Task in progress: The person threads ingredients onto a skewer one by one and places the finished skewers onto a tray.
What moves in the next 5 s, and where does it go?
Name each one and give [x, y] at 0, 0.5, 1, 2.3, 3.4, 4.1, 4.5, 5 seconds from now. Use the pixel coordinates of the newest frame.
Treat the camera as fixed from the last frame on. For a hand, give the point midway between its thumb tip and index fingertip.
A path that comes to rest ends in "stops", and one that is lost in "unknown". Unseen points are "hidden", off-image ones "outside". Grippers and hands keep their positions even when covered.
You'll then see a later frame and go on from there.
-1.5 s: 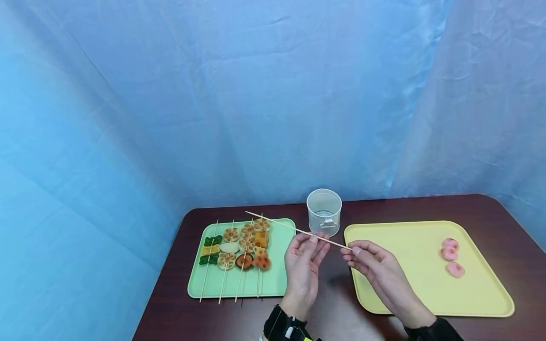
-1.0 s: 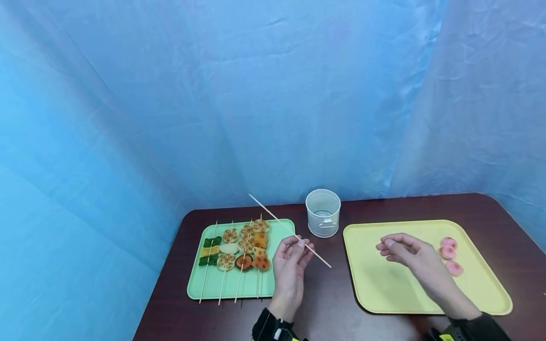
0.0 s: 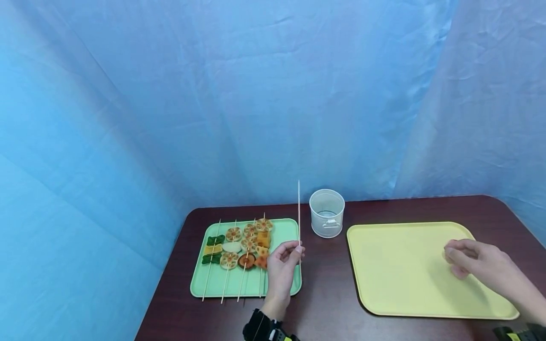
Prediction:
wooden skewer: [299, 229] [300, 230] [300, 233] [313, 243] [326, 254] [342, 262] stops
pink round food piece: [459, 272] [457, 271] hidden [410, 252] [386, 243] [380, 227] [377, 229] [370, 232]
left hand: [303, 245] [299, 246] [297, 247] [307, 257] [318, 268] [327, 278] stops
right hand: [445, 248] [451, 260] [464, 263] [403, 249] [384, 239] [381, 224] [379, 225] [369, 229]

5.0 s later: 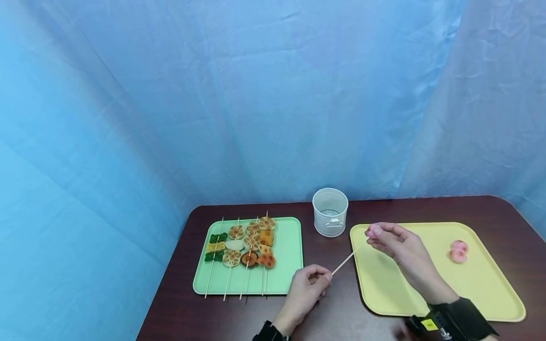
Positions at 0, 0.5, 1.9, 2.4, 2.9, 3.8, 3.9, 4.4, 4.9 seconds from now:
wooden skewer: [346, 261] [347, 259] [353, 247] [350, 247] [347, 246] stops
pink round food piece: [374, 231] [366, 237] [348, 254] [344, 254] [342, 254] [339, 255] stops
left hand: [333, 276] [337, 274] [344, 264] [341, 264] [338, 264] stops
right hand: [373, 228] [365, 234] [347, 252] [363, 245] [415, 232] [457, 244] stops

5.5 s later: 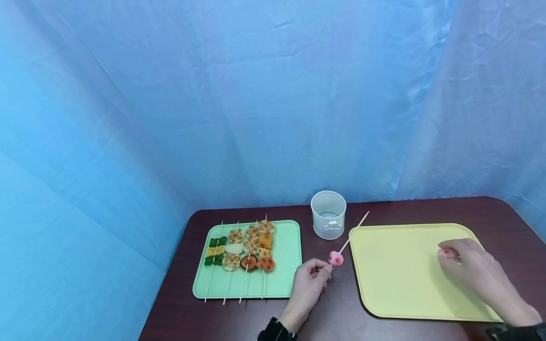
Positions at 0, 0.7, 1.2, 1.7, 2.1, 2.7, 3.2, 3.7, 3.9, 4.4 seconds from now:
wooden skewer: [342, 249] [343, 251] [344, 253] [349, 259] [351, 261] stops
pink round food piece: [335, 259] [336, 259] [337, 261] [341, 266] [344, 269] stops
pink round food piece: [446, 253] [415, 247] [404, 233] [396, 225] [390, 223] [388, 225] [382, 229] [381, 231] [381, 232] [378, 235]
left hand: [333, 269] [334, 269] [334, 272] [337, 276] [339, 279] [339, 278] stops
right hand: [438, 250] [410, 244] [402, 231] [396, 224] [390, 222] [386, 223] [381, 228] [379, 230] stops

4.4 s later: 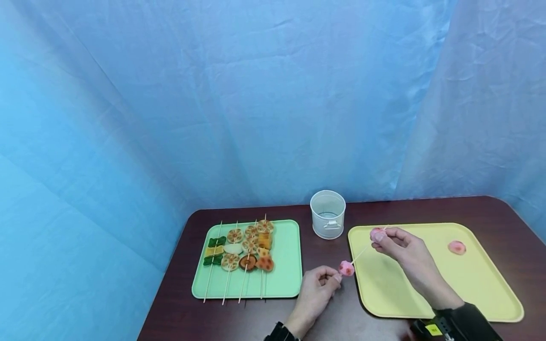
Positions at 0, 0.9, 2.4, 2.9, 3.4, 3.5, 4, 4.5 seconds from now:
wooden skewer: [354, 260] [355, 258] [357, 262] [355, 262] [342, 258] [339, 257] [331, 255] [329, 255]
pink round food piece: [346, 269] [349, 266] [351, 269] [348, 269] [337, 266] [334, 265] [327, 263] [325, 263]
pink round food piece: [377, 235] [361, 249] [360, 258] [357, 258] [345, 254] [342, 253] [334, 251] [332, 251]
left hand: [342, 278] [346, 276] [348, 278] [346, 278] [334, 276] [332, 275] [325, 272] [323, 272]
right hand: [375, 233] [360, 246] [360, 259] [357, 258] [391, 237] [403, 231] [440, 229] [451, 239]

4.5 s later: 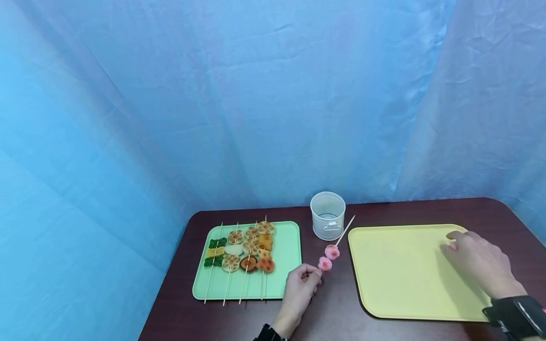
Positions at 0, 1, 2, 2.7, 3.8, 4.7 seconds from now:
wooden skewer: [329, 256] [331, 256] [334, 260] [335, 261] [344, 270] [346, 264]
pink round food piece: [325, 264] [326, 265] [329, 267] [330, 269] [338, 277] [340, 272]
pink round food piece: [332, 252] [333, 253] [336, 255] [338, 256] [347, 266] [349, 261]
pink round food piece: [453, 246] [432, 239] [381, 245] [377, 238] [380, 230] [364, 243]
left hand: [323, 273] [324, 274] [327, 277] [328, 278] [334, 286] [337, 281]
right hand: [450, 240] [426, 237] [380, 240] [377, 233] [383, 226] [363, 241]

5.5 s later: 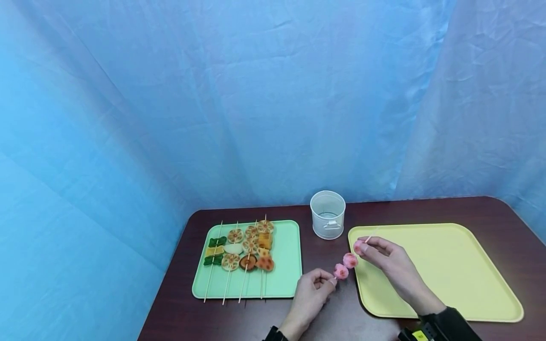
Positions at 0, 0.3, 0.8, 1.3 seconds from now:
wooden skewer: [347, 263] [346, 264] [342, 263] [302, 246]
pink round food piece: [341, 271] [339, 270] [336, 271] [299, 255]
pink round food piece: [350, 260] [349, 260] [345, 259] [303, 240]
pink round food piece: [360, 247] [359, 247] [354, 246] [306, 226]
left hand: [338, 281] [334, 278] [331, 280] [300, 265]
right hand: [360, 245] [359, 246] [358, 243] [378, 238]

